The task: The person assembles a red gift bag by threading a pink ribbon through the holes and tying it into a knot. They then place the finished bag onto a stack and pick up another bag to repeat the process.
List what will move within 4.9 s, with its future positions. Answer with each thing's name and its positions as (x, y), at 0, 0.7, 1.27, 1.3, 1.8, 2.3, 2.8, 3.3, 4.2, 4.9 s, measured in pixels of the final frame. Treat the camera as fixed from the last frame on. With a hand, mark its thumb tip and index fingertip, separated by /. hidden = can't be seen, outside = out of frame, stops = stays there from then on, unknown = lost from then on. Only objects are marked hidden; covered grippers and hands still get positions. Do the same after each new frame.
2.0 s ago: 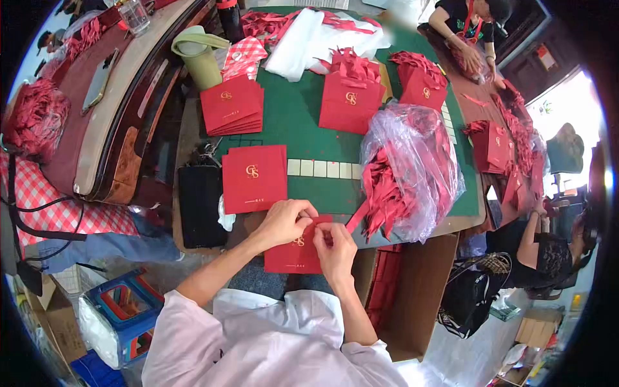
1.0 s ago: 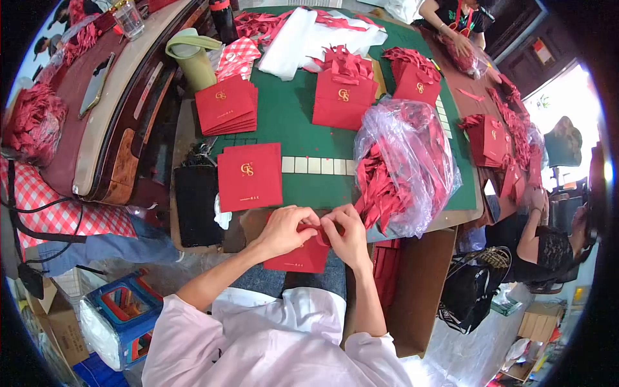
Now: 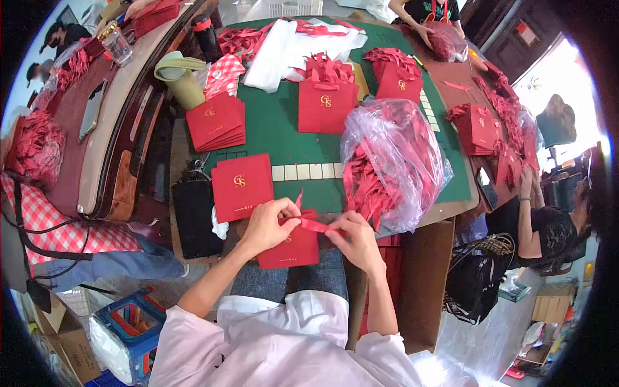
red paper gift bag with gold logo: (289, 243) (295, 233) (295, 233) (295, 233) (295, 233) (294, 236) (296, 239) (303, 238) (305, 249) (304, 245)
pink ribbon: (311, 224) (313, 212) (305, 223) (304, 223) (314, 224) (308, 212) (307, 215) (310, 217) (303, 220) (314, 213)
left hand: (299, 222)/(296, 216) (320, 245)/(320, 244) (300, 216)/(310, 221) (301, 216)/(310, 220) (307, 242)/(307, 256) (279, 226)/(278, 208) (279, 220)/(279, 218) (288, 225)/(284, 218) (298, 226)/(290, 222) (304, 205)/(298, 199)
right hand: (330, 232)/(331, 226) (312, 213)/(311, 204) (321, 249)/(311, 233) (320, 250)/(310, 235) (332, 254)/(331, 247) (291, 227)/(295, 225) (289, 230)/(294, 231) (291, 231)/(298, 229) (306, 199)/(307, 199) (327, 209)/(333, 209)

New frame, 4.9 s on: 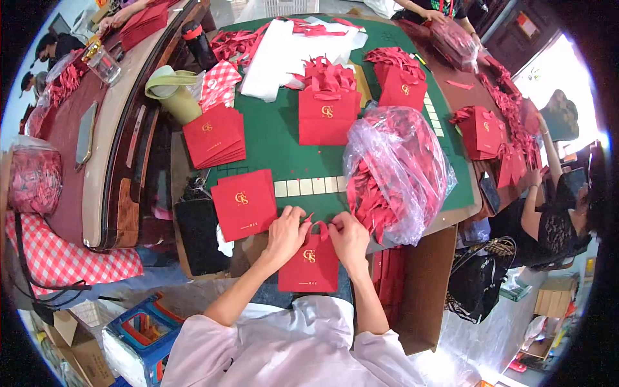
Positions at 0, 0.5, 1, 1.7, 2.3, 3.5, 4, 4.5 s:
red paper gift bag with gold logo: (309, 262) (307, 260) (320, 244) (314, 259) (301, 245) (309, 254) (310, 253) (314, 254)
pink ribbon: (318, 228) (319, 230) (341, 225) (339, 210) (311, 207) (321, 209) stops
pink ribbon: hidden hidden hidden hidden hidden (346, 220) (349, 204) (349, 207)
left hand: (307, 222)/(302, 216) (312, 226)/(311, 222) (310, 243)/(293, 208) (304, 266)/(303, 239) (311, 268)/(300, 232) (315, 242)/(313, 227) (315, 238)/(315, 226) (316, 241)/(318, 231)
right hand: (330, 224)/(337, 224) (325, 223)/(324, 218) (349, 211)/(345, 213) (352, 188)/(347, 190) (309, 226)/(309, 209) (324, 245)/(329, 240) (328, 241)/(331, 237) (326, 237)/(330, 236)

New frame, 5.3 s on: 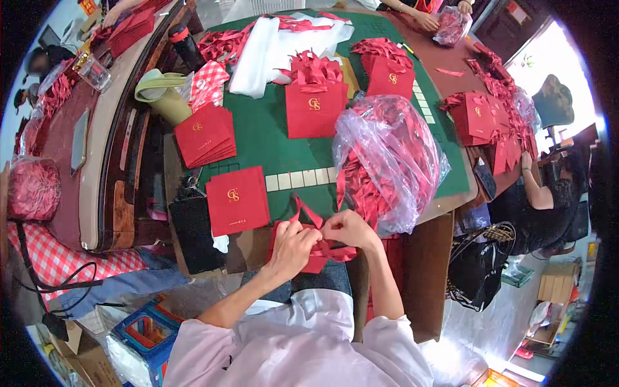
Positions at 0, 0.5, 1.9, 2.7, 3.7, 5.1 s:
pink ribbon: (338, 253) (334, 246) (319, 233) (331, 218) (336, 222) (310, 226)
left hand: (316, 244)/(316, 239) (316, 228)/(309, 221) (294, 234)/(304, 230) (292, 220)/(294, 208) (296, 229)/(296, 225) (293, 230)/(291, 225)
right hand: (323, 233)/(323, 233) (338, 211)/(341, 208) (334, 230)/(340, 219) (311, 227)/(314, 224) (301, 230)/(308, 229) (307, 199)/(307, 199)

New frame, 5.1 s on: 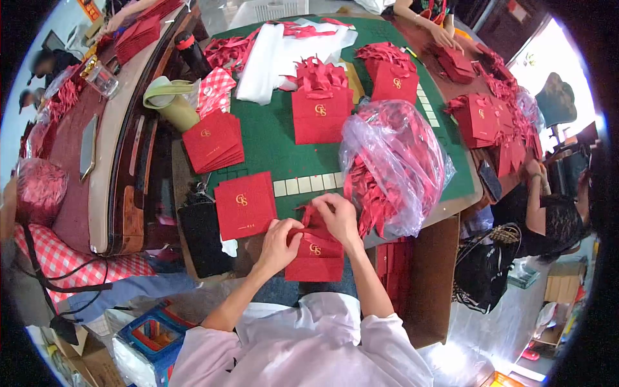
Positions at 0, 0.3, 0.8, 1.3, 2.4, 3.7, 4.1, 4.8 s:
red paper gift bag with gold logo: (314, 254) (315, 255) (315, 257) (314, 256) (305, 249) (319, 123) stops
red paper gift bag with gold logo: (245, 206) (245, 206) (245, 206) (245, 206) (245, 206) (245, 206) (247, 210) (294, 254)
pink ribbon: (307, 211) (307, 211) (307, 211) (307, 211) (333, 201) hidden hidden hidden
pink ribbon: (317, 230) (315, 226) (317, 219) (319, 231) (310, 211) (315, 101) (315, 101) hidden
pink ribbon: hidden hidden hidden hidden hidden hidden (349, 194) (348, 226)
left hand: (301, 235)/(299, 229) (305, 232)/(303, 222) (308, 218)/(303, 205) (316, 225)/(311, 220) (300, 252)/(291, 216) (258, 172)/(251, 156) (258, 206)/(249, 182) (304, 233)/(304, 219)
right hand: (315, 204)/(315, 204) (316, 221)/(322, 217) (327, 216)/(329, 216) (320, 217)/(320, 216) (346, 187)/(345, 181) (327, 231)/(326, 223) (353, 218)/(348, 210) (312, 250)/(315, 243)

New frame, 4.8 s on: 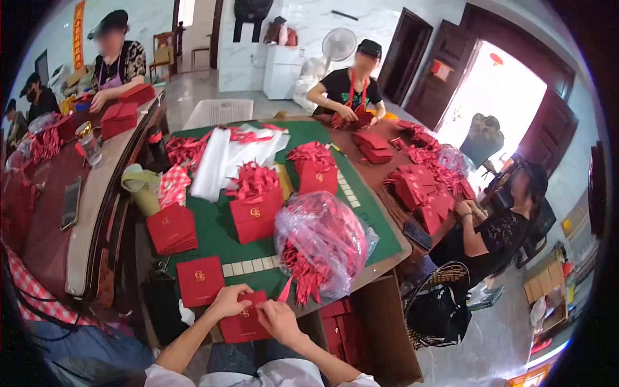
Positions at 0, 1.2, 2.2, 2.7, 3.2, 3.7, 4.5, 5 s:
pink ribbon: (285, 291) (290, 292) (286, 288) (283, 290) (283, 290) (268, 316) (259, 312) (273, 310)
left hand: (251, 303)/(250, 293) (247, 302)/(250, 293) (248, 302)/(255, 301) (247, 303)/(252, 299) (250, 305)/(250, 301) (256, 318)/(257, 314) (250, 316)/(247, 311) (248, 292)/(245, 289)
right hand: (259, 313)/(260, 307) (264, 306)/(266, 302) (263, 306)/(265, 304) (255, 309)/(258, 305) (255, 310)/(256, 301) (261, 307)/(260, 308) (268, 305)/(270, 302) (280, 315)/(280, 304)

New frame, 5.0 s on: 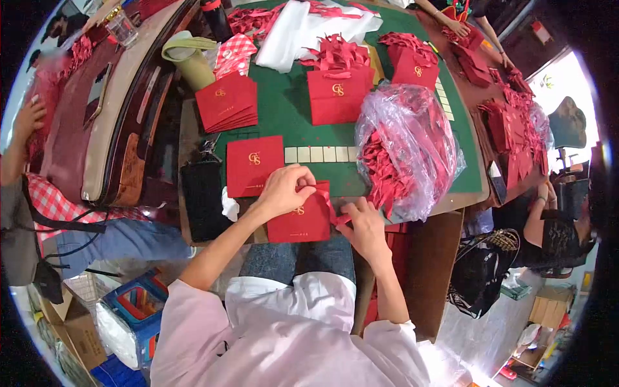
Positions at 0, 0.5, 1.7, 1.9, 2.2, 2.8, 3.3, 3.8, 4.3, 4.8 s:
red paper gift bag with gold logo: (299, 214) (299, 212) (295, 204) (295, 204) (295, 204) (299, 216) (303, 217) (306, 223) (308, 224) (314, 223)
pink ribbon: (336, 217) (336, 204) (323, 198) (326, 197) (327, 195) (331, 201) (333, 203) (333, 203) (334, 206) (329, 207)
left hand: (311, 189)/(309, 184) (310, 191)/(307, 184) (284, 219)/(289, 222) (284, 218)/(287, 220) (276, 188)/(274, 172) (284, 207)/(281, 191) (284, 209)/(281, 195) (284, 201)/(282, 197) (290, 203)/(287, 202) (294, 207)/(291, 207)
right hand: (342, 225)/(346, 212) (341, 219)/(348, 217) (296, 222)/(297, 211) (290, 218)/(293, 210) (298, 203)/(300, 198) (297, 204)/(298, 196) (300, 210)/(303, 202) (299, 214)/(302, 211) (299, 218)/(303, 214) (293, 217)/(301, 214)

